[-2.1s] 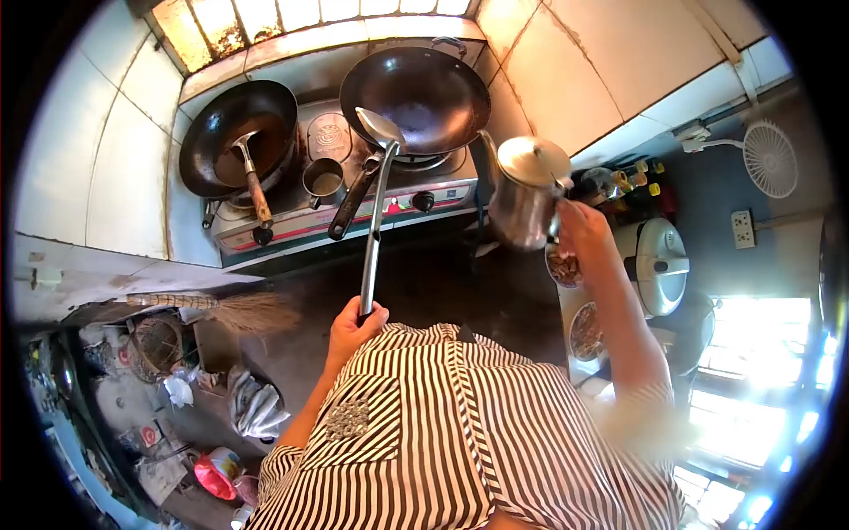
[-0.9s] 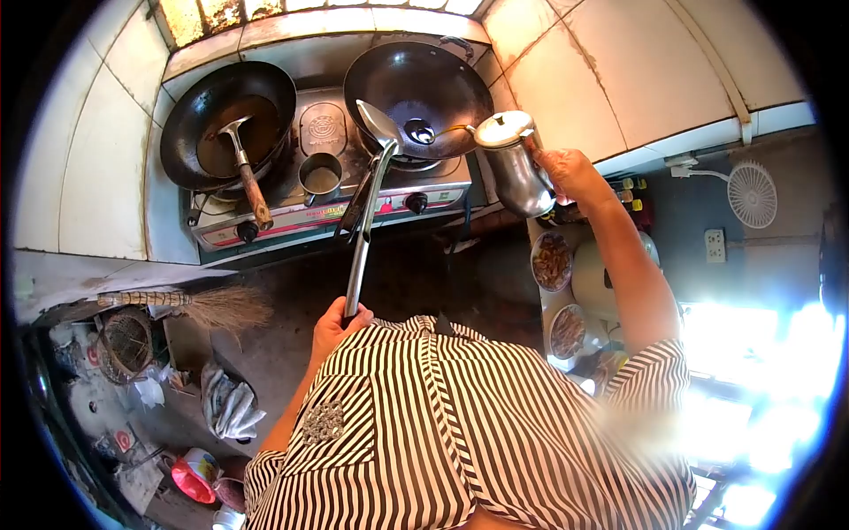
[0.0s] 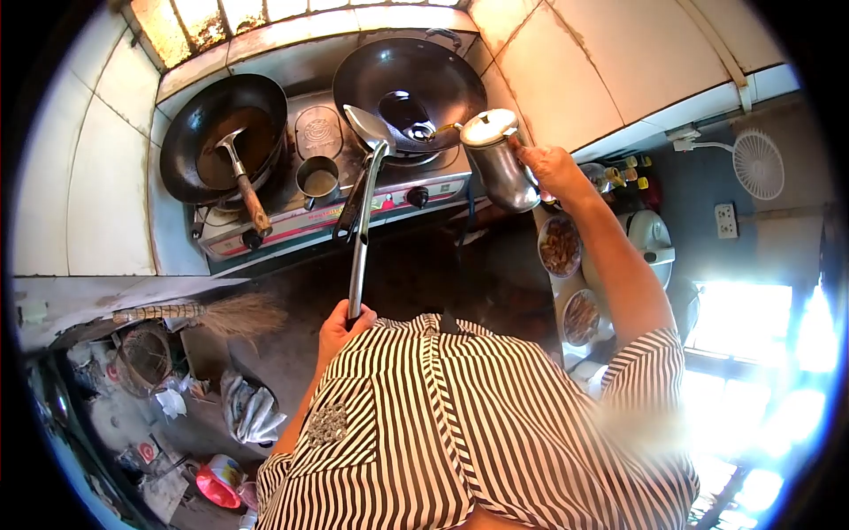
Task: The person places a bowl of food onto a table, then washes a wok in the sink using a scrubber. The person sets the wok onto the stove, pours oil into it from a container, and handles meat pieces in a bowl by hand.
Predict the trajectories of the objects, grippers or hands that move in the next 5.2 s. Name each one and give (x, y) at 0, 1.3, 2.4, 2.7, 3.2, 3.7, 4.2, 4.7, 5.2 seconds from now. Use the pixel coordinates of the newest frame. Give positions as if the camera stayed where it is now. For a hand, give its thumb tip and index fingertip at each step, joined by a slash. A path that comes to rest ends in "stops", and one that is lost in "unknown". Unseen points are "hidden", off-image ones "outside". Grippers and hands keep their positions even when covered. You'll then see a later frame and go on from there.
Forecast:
steel oil pot with spout and lid: (500, 160) (607, 328) (634, 336) (630, 333) stops
long-handled metal spatula: (366, 205) (516, 249) (572, 290) (570, 286) (562, 233) (579, 209) (556, 211) (510, 304) (510, 304)
left hand: (374, 313)/(368, 318) (418, 303)/(412, 304) (491, 352)/(488, 344) (498, 353)/(495, 348) (505, 322)/(503, 321) (501, 223)/(497, 233) (426, 136)/(423, 144) (385, 194)/(386, 207) (575, 443)/(570, 442)
right hand: (518, 151)/(525, 175) (580, 352)/(570, 351) (618, 344)/(607, 348) (613, 342)/(606, 342) (598, 345)/(600, 335) (546, 325)/(535, 323) (548, 378)/(542, 372) (557, 462)/(555, 459) (570, 481)/(569, 477)

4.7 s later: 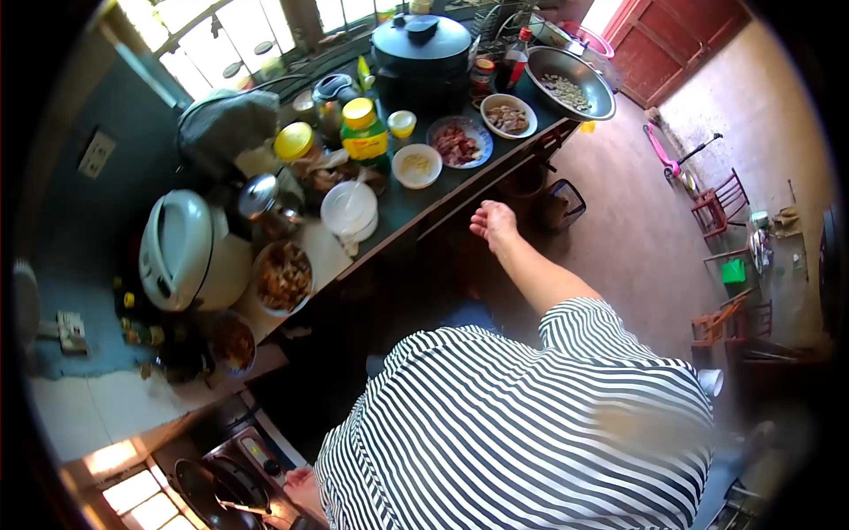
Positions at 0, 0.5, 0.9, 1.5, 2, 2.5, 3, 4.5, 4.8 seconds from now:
white bowl for pale meat: (508, 117) (508, 115) (516, 124) (429, 294) (388, 436) (370, 465) (355, 475) (333, 456) (332, 452)
bunch of pale meat pieces: (507, 119) (508, 118) (516, 125) (427, 296) (385, 445) (380, 478) (361, 487) (339, 461) (336, 458)
left hand: (282, 481)/(289, 473) (427, 251)/(429, 252) (475, 207)/(469, 207) (425, 329)/(401, 314) (400, 447)/(381, 447) (392, 474)/(379, 474) (386, 485)/(372, 485) (345, 473)/(336, 476) (342, 470)/(335, 472)
right hand: (484, 201)/(481, 203) (524, 134)/(518, 134) (534, 136)/(527, 130) (434, 230)/(423, 222) (404, 441)/(362, 431) (398, 460)/(373, 473) (390, 471)/(364, 481) (361, 469)/(354, 468) (356, 466)/(351, 465)

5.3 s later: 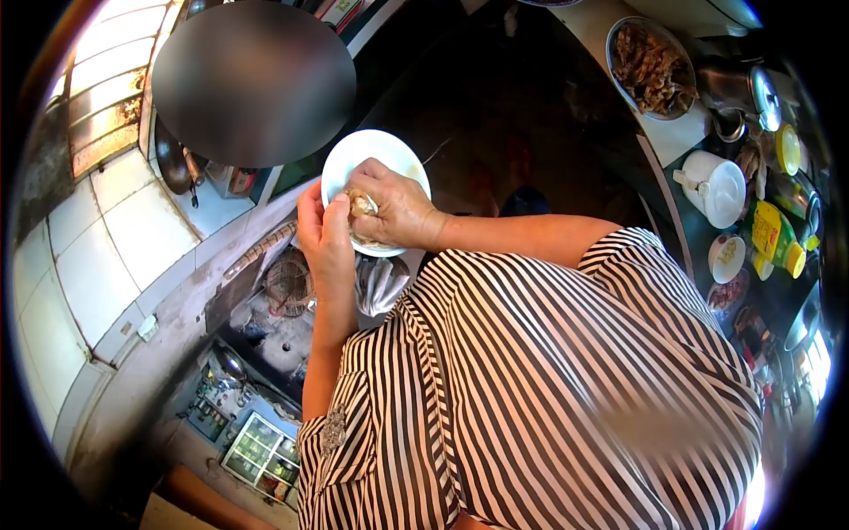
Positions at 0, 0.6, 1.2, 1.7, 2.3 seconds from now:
white bowl for pale meat: (375, 192) (384, 191) (397, 154) (347, 154) (271, 176)
bunch of pale meat pieces: (363, 207) (374, 223) (383, 186) (349, 181) (270, 195)
left hand: (337, 197)/(331, 180) (340, 207)/(338, 183) (345, 191)/(355, 158) (308, 183)/(318, 151) (248, 202)/(253, 174)
right hand: (355, 206)/(353, 199) (362, 222)/(353, 194) (399, 191)/(358, 163) (344, 164)/(324, 122) (268, 200)/(238, 162)

